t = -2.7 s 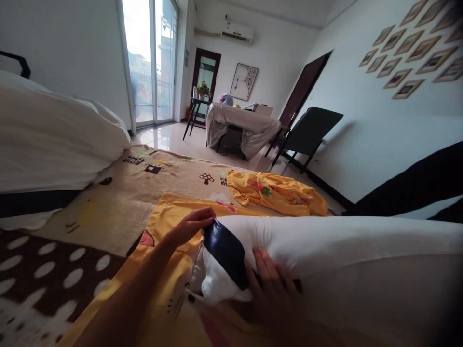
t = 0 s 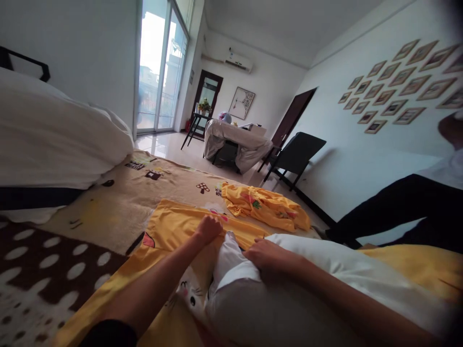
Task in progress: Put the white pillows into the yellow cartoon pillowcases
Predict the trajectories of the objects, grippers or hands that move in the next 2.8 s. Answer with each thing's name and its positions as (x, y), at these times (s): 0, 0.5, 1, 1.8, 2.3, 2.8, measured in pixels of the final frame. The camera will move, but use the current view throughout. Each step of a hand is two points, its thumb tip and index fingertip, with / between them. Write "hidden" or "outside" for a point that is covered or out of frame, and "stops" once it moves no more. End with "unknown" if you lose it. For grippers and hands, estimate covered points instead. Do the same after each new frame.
white pillow with navy stripe: (326, 287) (315, 271) (325, 277) (342, 290) (332, 283) hidden
yellow cartoon rabbit pillowcase: (184, 299) (184, 292) (189, 338) (191, 325) (208, 310) (223, 292)
left hand: (216, 228)/(217, 228) (221, 225)/(223, 225) (204, 315)/(205, 308) (231, 249)/(209, 256) (239, 249)/(231, 252) (233, 265)/(219, 265)
right hand: (254, 267)/(249, 267) (243, 249)/(236, 249) (248, 251)/(239, 248) (242, 247)/(237, 240) (224, 244)/(220, 240) unknown

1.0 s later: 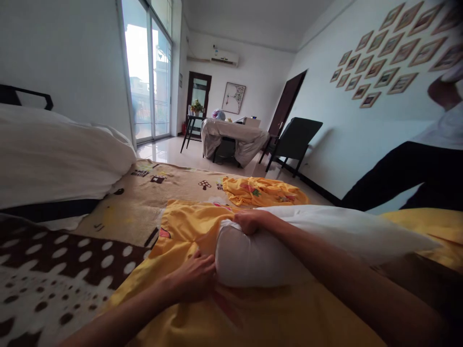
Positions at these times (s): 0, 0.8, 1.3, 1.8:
white pillow with navy stripe: (315, 241) (325, 247) (318, 243) hidden
yellow cartoon rabbit pillowcase: (206, 304) (203, 285) (213, 274) (225, 260)
left hand: (216, 284)/(216, 280) (228, 225)/(211, 233) (232, 222)/(225, 224) (231, 237)/(220, 238)
right hand: (248, 231)/(241, 230) (240, 226)/(236, 222) (226, 226)/(222, 223) unknown

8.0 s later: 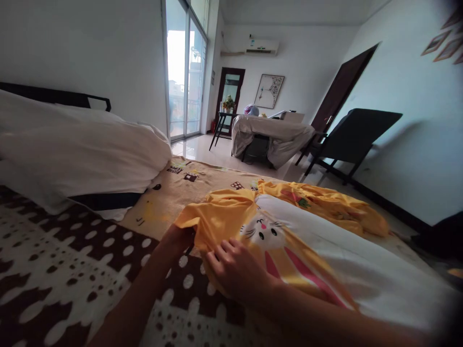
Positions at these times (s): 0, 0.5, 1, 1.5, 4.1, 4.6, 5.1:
white pillow with navy stripe: (344, 260) (327, 246) (319, 239) (328, 244) (352, 280) (341, 285) (329, 290)
yellow cartoon rabbit pillowcase: (250, 241) (237, 249) (234, 246) (236, 251) (244, 262) (268, 266) (231, 254)
right hand: (213, 264)/(212, 265) (209, 207)/(204, 206) (210, 202)/(212, 204) (209, 207)/(210, 206) outside/(283, 300) (358, 281)/(318, 253) (310, 214)/(314, 221)

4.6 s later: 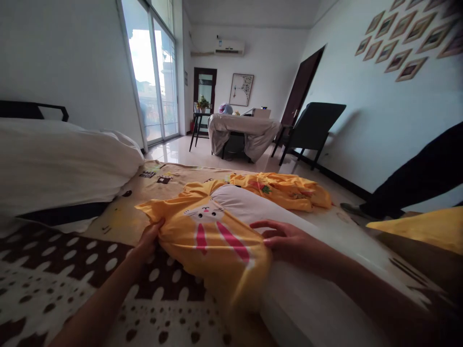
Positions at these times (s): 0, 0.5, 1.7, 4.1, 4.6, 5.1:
white pillow with navy stripe: (281, 250) (273, 255) (328, 270) hidden (352, 254) (312, 256)
yellow cartoon rabbit pillowcase: (210, 243) (197, 243) (180, 244) hidden (225, 195) (231, 197)
right hand: (265, 239)/(251, 226) (258, 197)/(263, 202) (231, 237)/(224, 191) unknown

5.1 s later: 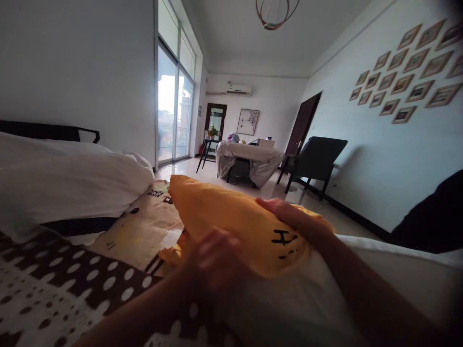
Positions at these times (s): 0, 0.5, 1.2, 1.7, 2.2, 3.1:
white pillow with navy stripe: (304, 289) (309, 288) (308, 283) (312, 262) (312, 263) (287, 248)
yellow cartoon rabbit pillowcase: (231, 224) (228, 230) (220, 232) (220, 229) (220, 243) (210, 238)
left hand: (239, 254)/(243, 252) (173, 167)/(175, 176) (173, 176)/(177, 185) (188, 200)/(188, 201) (183, 198)/(186, 194) (168, 213)/(170, 211)
right hand: (253, 203)/(255, 218) (269, 205)/(267, 211) (293, 211)/(297, 222) (246, 229)/(241, 230) (266, 257)/(260, 260) (211, 183)/(214, 191)

